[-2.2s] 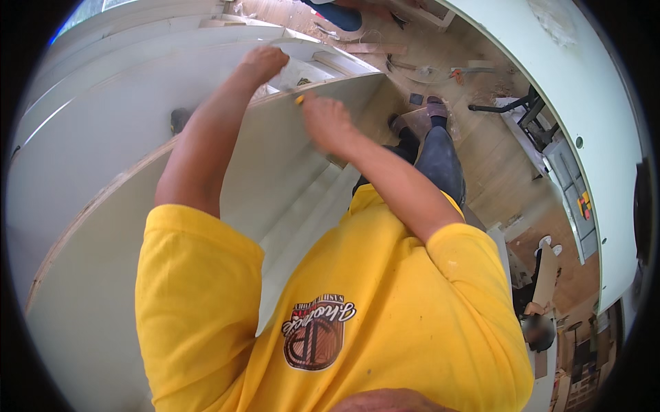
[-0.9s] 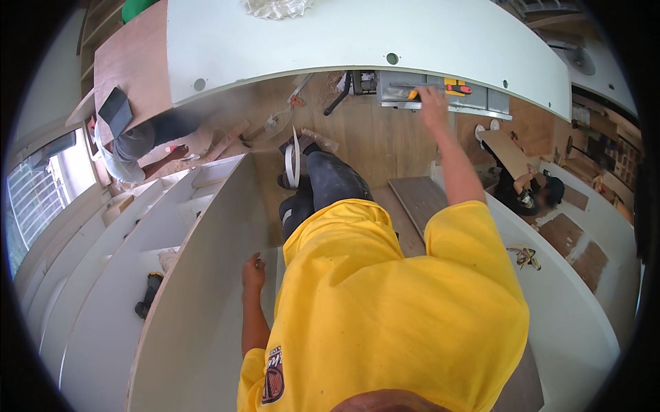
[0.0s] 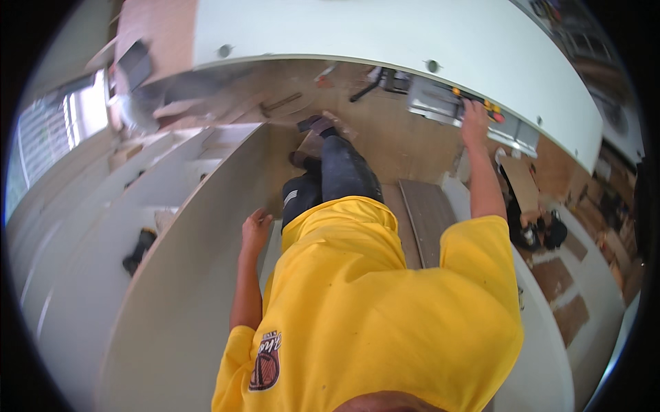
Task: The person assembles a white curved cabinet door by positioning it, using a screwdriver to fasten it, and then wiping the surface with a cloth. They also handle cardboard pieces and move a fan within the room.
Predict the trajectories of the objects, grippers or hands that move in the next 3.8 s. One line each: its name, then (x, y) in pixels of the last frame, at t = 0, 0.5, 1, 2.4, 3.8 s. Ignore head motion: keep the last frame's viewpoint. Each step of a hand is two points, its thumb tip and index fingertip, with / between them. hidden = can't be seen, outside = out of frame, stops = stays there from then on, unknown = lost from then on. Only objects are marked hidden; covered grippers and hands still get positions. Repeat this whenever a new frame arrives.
metal file with red and black handle: (485, 109) (390, 131) (156, 317) (142, 358) (156, 297)
left hand: (269, 217)/(265, 210) (215, 232)/(204, 224) (88, 383)/(86, 391) (83, 368)/(89, 374) (85, 374)/(86, 375)
right hand: (467, 111)/(465, 101) (404, 136)/(401, 123) (177, 282)/(151, 270) (151, 333)/(126, 331) (175, 282)/(152, 274)

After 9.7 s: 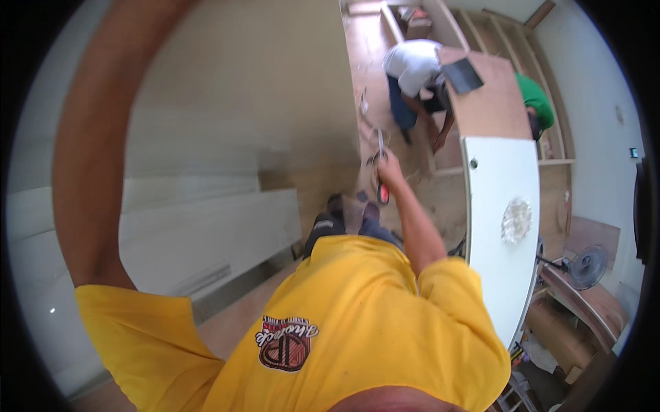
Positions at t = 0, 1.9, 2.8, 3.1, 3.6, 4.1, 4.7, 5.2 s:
metal file with red and black handle: (383, 165) (376, 171) (417, 223) (401, 308) (406, 164) (351, 132) (450, 262) (433, 329)
left hand: outside outside (308, 96)/(287, 73) (323, 181)/(327, 167) (293, 200)/(293, 193) (294, 149)/(295, 141) (342, 92)/(345, 87) (336, 105)/(345, 100)
right hand: (381, 158)/(377, 146) (373, 132)/(364, 135) (414, 229)/(415, 230) (402, 296)/(402, 294) (399, 179)/(411, 158) (350, 154)/(359, 133) (442, 257)/(448, 254) (430, 329)/(435, 325)

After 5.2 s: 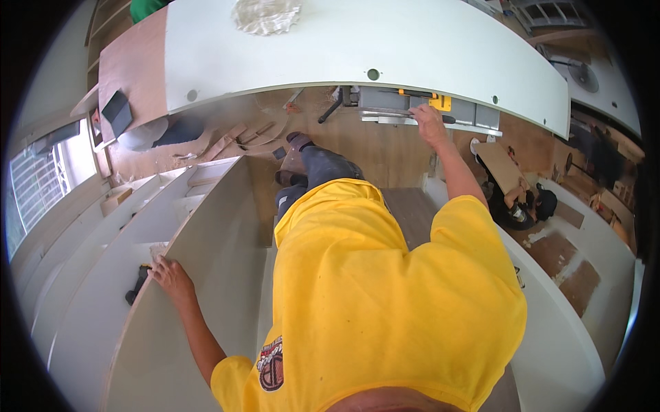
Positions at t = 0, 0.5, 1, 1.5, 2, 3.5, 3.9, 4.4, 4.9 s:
yellow and black utility knife: (410, 93) (410, 93) (408, 92) (427, 159) (440, 185) (481, 172) (498, 172) (537, 159) (554, 152)
metal file with red and black handle: (415, 114) (430, 103) (428, 98) (428, 98) (428, 98) (428, 98) (428, 98) hidden hidden
left hand: (170, 268)/(164, 258) (175, 270)/(166, 260) (176, 263)/(167, 258) (211, 223)/(203, 224) (336, 204)/(330, 202) (467, 166)/(464, 163) (495, 166)/(494, 162) (540, 158)/(539, 155) (566, 142)/(566, 140)
right hand: (415, 116)/(411, 110) (426, 106)/(429, 96) (418, 96)/(417, 87) (423, 161)/(430, 152) (435, 188)/(435, 184) (477, 175)/(475, 175) (496, 173)/(491, 174) (535, 159)/(531, 159) (552, 152)/(549, 151)

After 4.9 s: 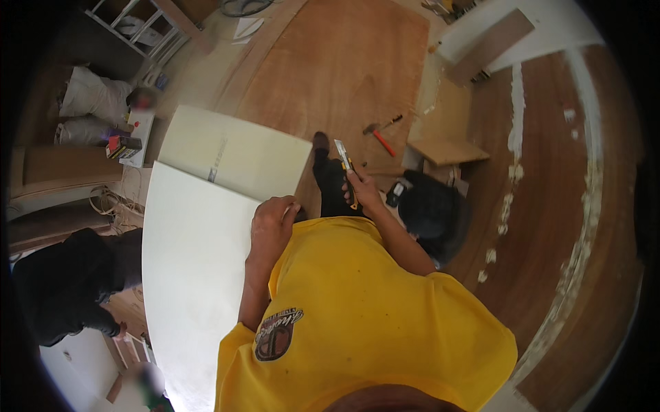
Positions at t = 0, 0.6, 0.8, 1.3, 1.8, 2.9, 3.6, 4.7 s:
yellow and black utility knife: (348, 170) (380, 27) (380, 0) outside outside outside outside outside
left hand: (296, 207)/(292, 200) (312, 100)/(307, 105) (310, 116)/(304, 122) outside/(322, 3) outside outside outside outside
right hand: (349, 172)/(346, 180) (377, 36)/(375, 45) (378, 8)/(379, 21) (421, 2)/(416, 5) outside outside outside outside

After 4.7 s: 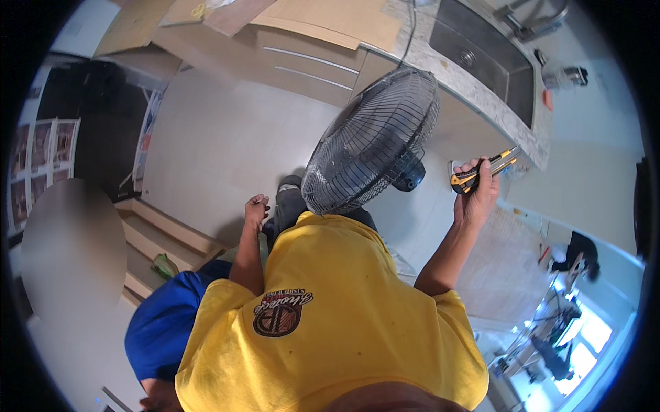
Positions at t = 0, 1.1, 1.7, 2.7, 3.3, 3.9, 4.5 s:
yellow and black utility knife: (485, 171) (187, 65) outside outside hidden hidden hidden
left hand: (266, 196)/(265, 196) (169, 112)/(169, 109) (144, 28)/(140, 22) (144, 30)/(145, 18) (178, 30)/(185, 24) (240, 86)/(251, 85) (265, 108)/(269, 104)
right hand: (487, 166)/(483, 160) (193, 79)/(199, 71) outside (152, 32)/(157, 24) (187, 99)/(198, 98) (444, 203)/(440, 210) (424, 154)/(410, 170)

